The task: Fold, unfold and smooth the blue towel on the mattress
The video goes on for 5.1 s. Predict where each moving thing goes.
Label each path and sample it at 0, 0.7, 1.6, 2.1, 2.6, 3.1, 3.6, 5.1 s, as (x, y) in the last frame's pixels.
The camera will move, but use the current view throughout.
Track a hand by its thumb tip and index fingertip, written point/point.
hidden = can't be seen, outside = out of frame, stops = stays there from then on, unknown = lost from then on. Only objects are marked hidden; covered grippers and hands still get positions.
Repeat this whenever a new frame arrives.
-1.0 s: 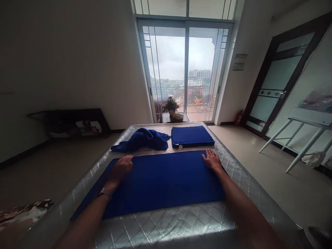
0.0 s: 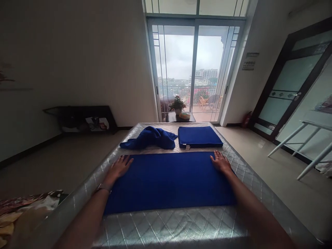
right hand: (211, 156)/(215, 151) (167, 162)/(171, 155) (212, 157)/(216, 151) (211, 156)/(215, 151) (212, 156)/(216, 151) (164, 171)/(169, 161) (203, 170)/(208, 162) unknown

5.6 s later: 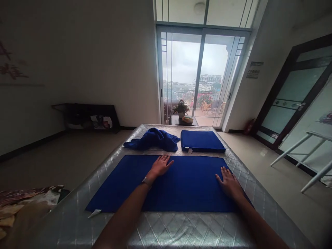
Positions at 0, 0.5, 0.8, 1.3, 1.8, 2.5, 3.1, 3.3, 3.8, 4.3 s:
left hand: (174, 161)/(171, 156) (135, 159)/(130, 154) stops
right hand: (217, 176)/(222, 168) (217, 176)/(222, 168) (208, 166)/(210, 161) (179, 162)/(181, 156) (218, 162)/(221, 157) (217, 162)/(221, 157) (217, 162)/(220, 157) (217, 162)/(221, 157) (187, 162)/(188, 155) (194, 163)/(197, 157)

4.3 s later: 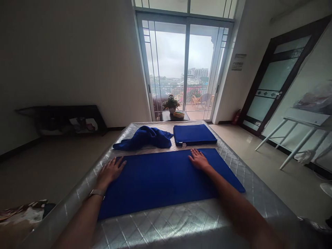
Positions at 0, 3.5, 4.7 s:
right hand: (189, 156)/(191, 150) (216, 148)/(215, 148) (215, 149)/(215, 150)

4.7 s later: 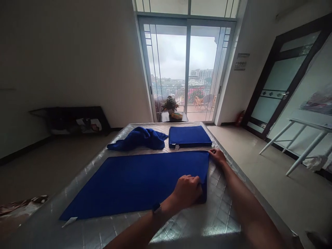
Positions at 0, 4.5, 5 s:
blue towel with white tag: (156, 181) outside (192, 238)
right hand: (208, 151)/(209, 152) outside/(248, 220) (223, 161)/(220, 155)

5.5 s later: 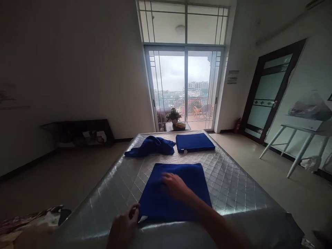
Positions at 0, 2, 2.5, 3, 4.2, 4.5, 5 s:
blue towel with white tag: (176, 190) (172, 159) (173, 175) (173, 177) stops
left hand: (136, 205)/(142, 205) (127, 145)/(129, 144) unknown
right hand: (163, 185)/(159, 180) (218, 136)/(214, 137) (205, 189)/(201, 191) (209, 193)/(203, 194) (192, 183)/(195, 174) stops

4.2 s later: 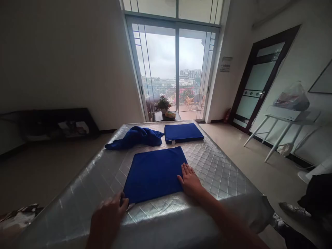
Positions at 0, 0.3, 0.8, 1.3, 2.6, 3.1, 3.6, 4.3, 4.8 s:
left hand: (124, 198)/(124, 200) (167, 181)/(170, 180) (176, 179)/(172, 169) (143, 190)/(139, 177) (153, 168)/(147, 162) (144, 171)/(138, 164) (143, 171)/(137, 164) (180, 155)/(177, 150) (153, 156)/(148, 152)
right hand: (178, 175)/(182, 165) (178, 175)/(182, 165) (179, 175)/(182, 165) (179, 175)/(182, 166) (177, 163)/(179, 155) (176, 158)/(179, 152) (175, 153)/(177, 148) (176, 155)/(177, 148) unknown

